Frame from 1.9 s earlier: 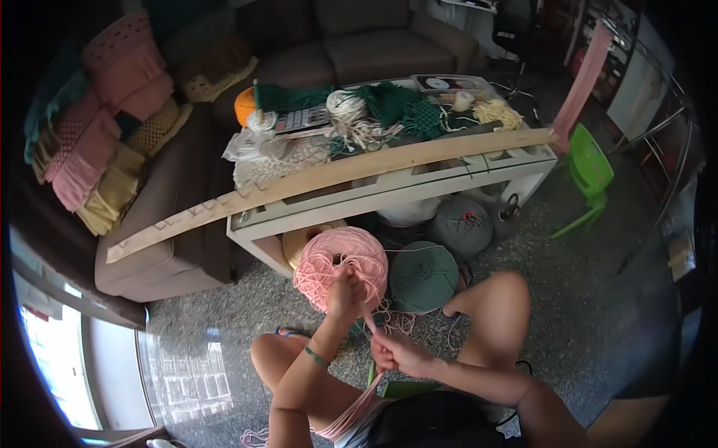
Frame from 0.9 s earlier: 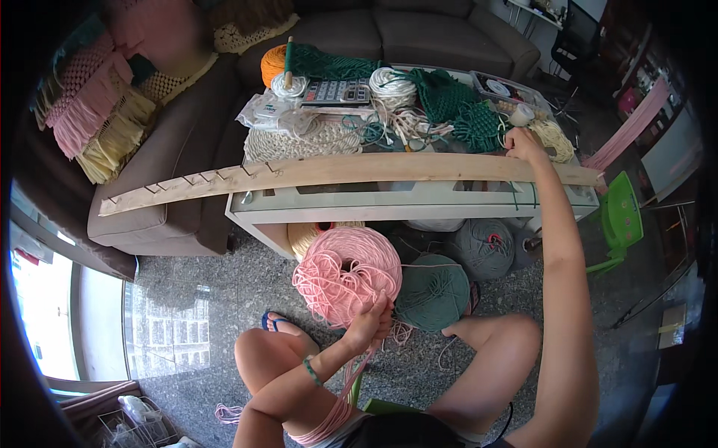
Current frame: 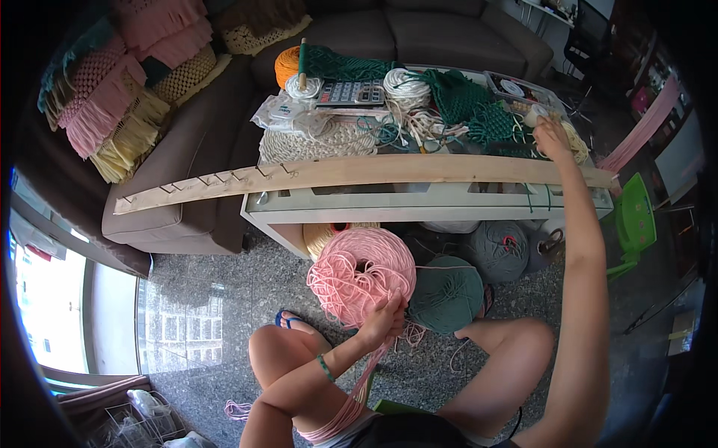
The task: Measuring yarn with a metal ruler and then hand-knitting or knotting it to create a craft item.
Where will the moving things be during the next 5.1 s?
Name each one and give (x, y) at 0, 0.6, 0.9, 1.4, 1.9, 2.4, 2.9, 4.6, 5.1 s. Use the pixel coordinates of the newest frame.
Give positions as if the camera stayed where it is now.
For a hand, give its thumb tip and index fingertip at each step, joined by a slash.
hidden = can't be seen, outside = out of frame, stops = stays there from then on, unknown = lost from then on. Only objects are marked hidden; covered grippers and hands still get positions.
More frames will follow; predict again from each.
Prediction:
bundle of long pink yarn strands: (380, 351) (394, 321) (382, 321) (371, 316) (369, 323) (367, 329) (367, 327) (383, 331) (385, 332)
metal ruler: hidden (484, 267) (416, 316) (401, 318) (398, 322) (395, 329) (390, 320) (393, 326) (393, 327)
left hand: (398, 292)/(402, 309) (393, 266)/(403, 275) (374, 264)/(392, 266) (357, 255)/(377, 248) (358, 255)/(380, 248) (365, 259)/(380, 249) (365, 262)/(375, 250) (372, 262)/(385, 255) (373, 263)/(387, 257)
right hand: (545, 146)/(540, 134) (488, 232)/(481, 247) (419, 297)/(415, 297) (400, 309)/(399, 304) (396, 313)/(396, 311) (390, 316)/(389, 312) (400, 294)/(385, 311) (382, 309)/(372, 308) (382, 310)/(372, 307)

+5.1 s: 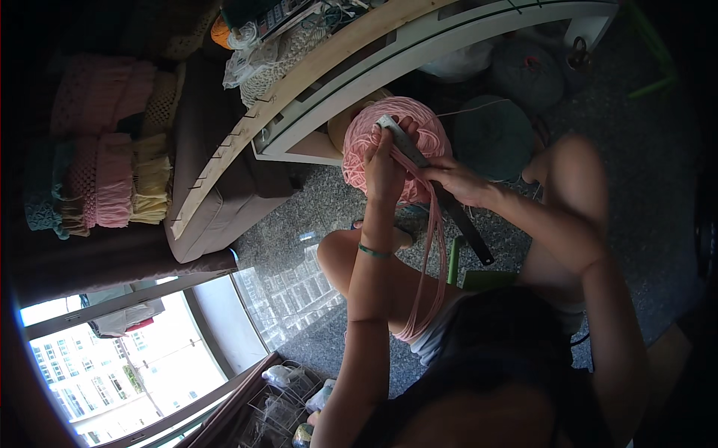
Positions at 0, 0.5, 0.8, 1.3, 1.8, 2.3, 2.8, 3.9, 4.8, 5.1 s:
bundle of long pink yarn strands: (432, 195) (434, 195) (434, 196) (433, 196) (434, 197) (436, 197) (436, 195) (437, 202) (438, 208) (438, 210)
left hand: (384, 130)/(397, 119) (383, 131)/(400, 125) (384, 134)/(391, 138) (390, 145)/(382, 145) (410, 160)/(408, 149) (405, 173)/(417, 159) (408, 162)/(410, 151) (378, 143)/(377, 146) stops
right hand: (419, 173)/(410, 175) (419, 175)/(415, 183) (418, 174)/(414, 183) (417, 178)/(414, 188) (418, 178)/(414, 184) (418, 170)/(411, 178) (421, 172)/(412, 178) (416, 186)/(418, 197) (417, 174)/(410, 196) (416, 175)/(408, 198)

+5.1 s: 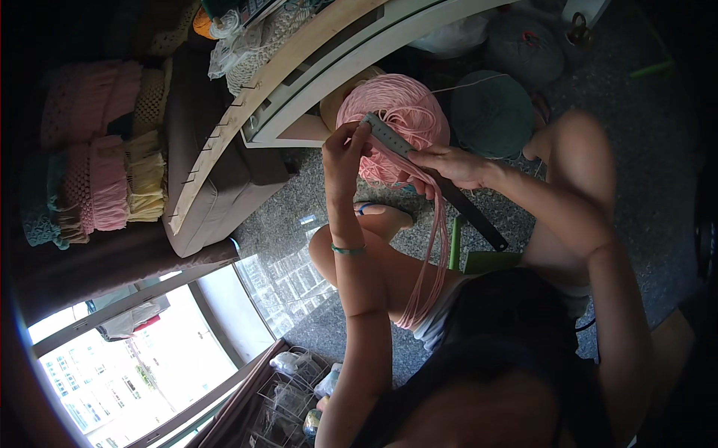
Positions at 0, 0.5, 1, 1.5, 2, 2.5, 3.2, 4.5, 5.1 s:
bundle of long pink yarn strands: (436, 190) (429, 195) (432, 194) (431, 198) (430, 198) (430, 197) (432, 196) (441, 229) (430, 220)
metal ruler: (438, 178) (429, 176) (428, 171) (426, 168) (422, 171) (421, 172) (425, 159) (438, 184) (461, 131)
left hand: (365, 127)/(370, 129) (351, 128)/(358, 130) (344, 128)/(351, 129) unknown
right hand: (413, 154)/(405, 179) (414, 163)/(403, 176) (422, 188)/(407, 182) (420, 191)/(404, 179) (420, 177)/(403, 179) (419, 176)/(403, 184) (421, 177)/(415, 178) (446, 202)/(422, 153) (466, 145)/(453, 96)

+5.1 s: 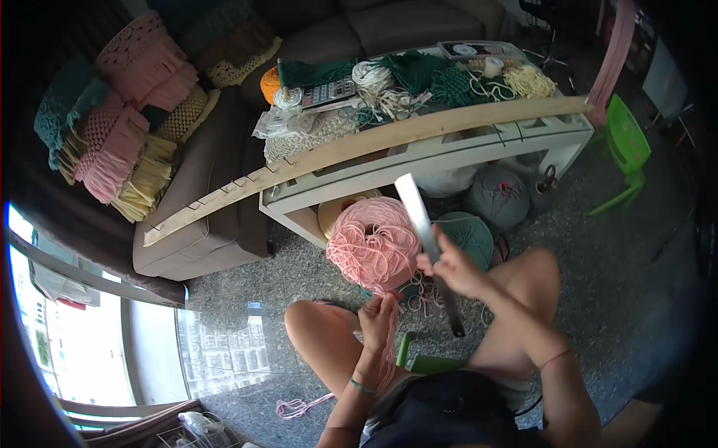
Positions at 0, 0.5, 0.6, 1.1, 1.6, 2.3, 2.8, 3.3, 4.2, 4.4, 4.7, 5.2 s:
bundle of long pink yarn strands: (390, 319) (425, 329) (419, 331) (417, 322) (423, 310) (410, 306) (412, 323) (408, 324) (410, 325) (413, 324) stops
metal ruler: (432, 253) (517, 107) (517, 108) (506, 102) (506, 102) hidden hidden hidden hidden hidden hidden hidden
short piece of pale pink yarn: (480, 85) (480, 85) (480, 85) (437, 88) (423, 87) (454, 253) (424, 305) (425, 303) (424, 302) (424, 302) (423, 301) (426, 309)
left hand: (390, 296)/(398, 300) (451, 311)/(449, 313) (449, 311)/(448, 314) (449, 291)/(449, 294) (443, 284)/(444, 288) (425, 275)/(425, 277) (418, 303)/(422, 300) (412, 299)/(412, 296) (406, 307)/(409, 301) (416, 311)/(419, 305) stops
right hand: (433, 264)/(433, 226) (524, 97)/(520, 94) (523, 92)/(522, 93) (460, 81)/(455, 74) (431, 84)/(430, 85) (457, 239)/(452, 241) (425, 298)/(418, 299) (417, 306)/(406, 301) (414, 310)/(409, 305) (420, 311)/(415, 305) (425, 308)/(424, 303) (427, 302)/(424, 308)

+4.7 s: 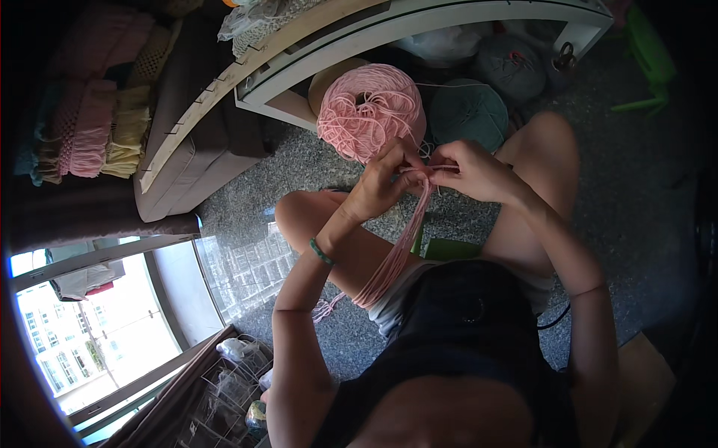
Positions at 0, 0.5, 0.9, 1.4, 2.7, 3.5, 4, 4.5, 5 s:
short piece of pale pink yarn: (431, 168) (433, 177) (423, 171) (422, 165) (426, 179) (433, 180) (428, 184) (429, 176) (429, 178)
left hand: (422, 178)/(420, 171) (424, 182)/(419, 171) (419, 173)/(416, 169) (416, 174)/(422, 177) (416, 179)/(417, 173) (425, 187)/(424, 178) (425, 193)/(421, 183) (422, 175)/(418, 168) (410, 170)/(414, 164)
right hand: (434, 178)/(433, 173) (436, 170)/(433, 178) (428, 178)/(428, 178) (426, 175)/(427, 178) (432, 180)/(427, 183) (439, 179)/(433, 183) (433, 181)/(432, 184) (436, 176)/(438, 177) (431, 193)/(442, 204)

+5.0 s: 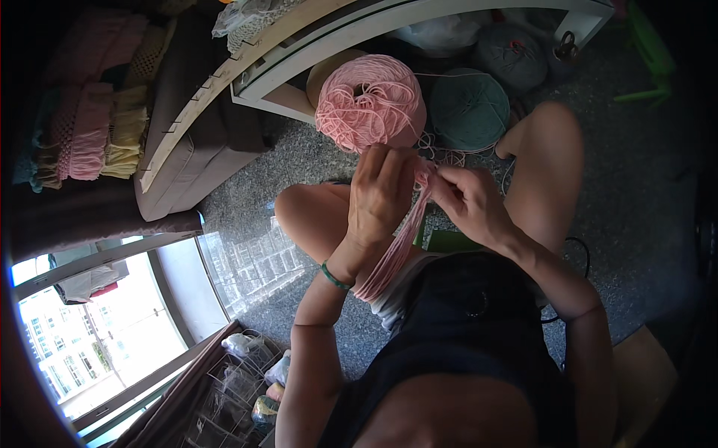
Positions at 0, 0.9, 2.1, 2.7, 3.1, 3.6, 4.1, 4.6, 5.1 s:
bundle of long pink yarn strands: (422, 198) (427, 212) (448, 204) (446, 216) (445, 219) (439, 212) (438, 209) (446, 219) (452, 217)
short piece of pale pink yarn: (430, 169) (433, 185) (466, 181) (455, 190) (451, 195) (463, 186) (456, 195) (459, 197) (453, 187)
left hand: (409, 161)/(414, 155) (416, 172)/(417, 171) (438, 207)/(436, 198) (451, 208)/(450, 197) (442, 200)/(438, 191) (436, 196)/(432, 189) (437, 195)/(433, 185) (452, 205)/(449, 195) (449, 202)/(444, 184)
right hand: (431, 184)/(443, 195) (442, 190)/(439, 209) (484, 168)/(479, 184) (465, 200)/(455, 201) (457, 205)/(452, 204) (454, 201)/(453, 184) (465, 201)/(463, 196) (464, 205)/(463, 193) (463, 199)/(465, 190)

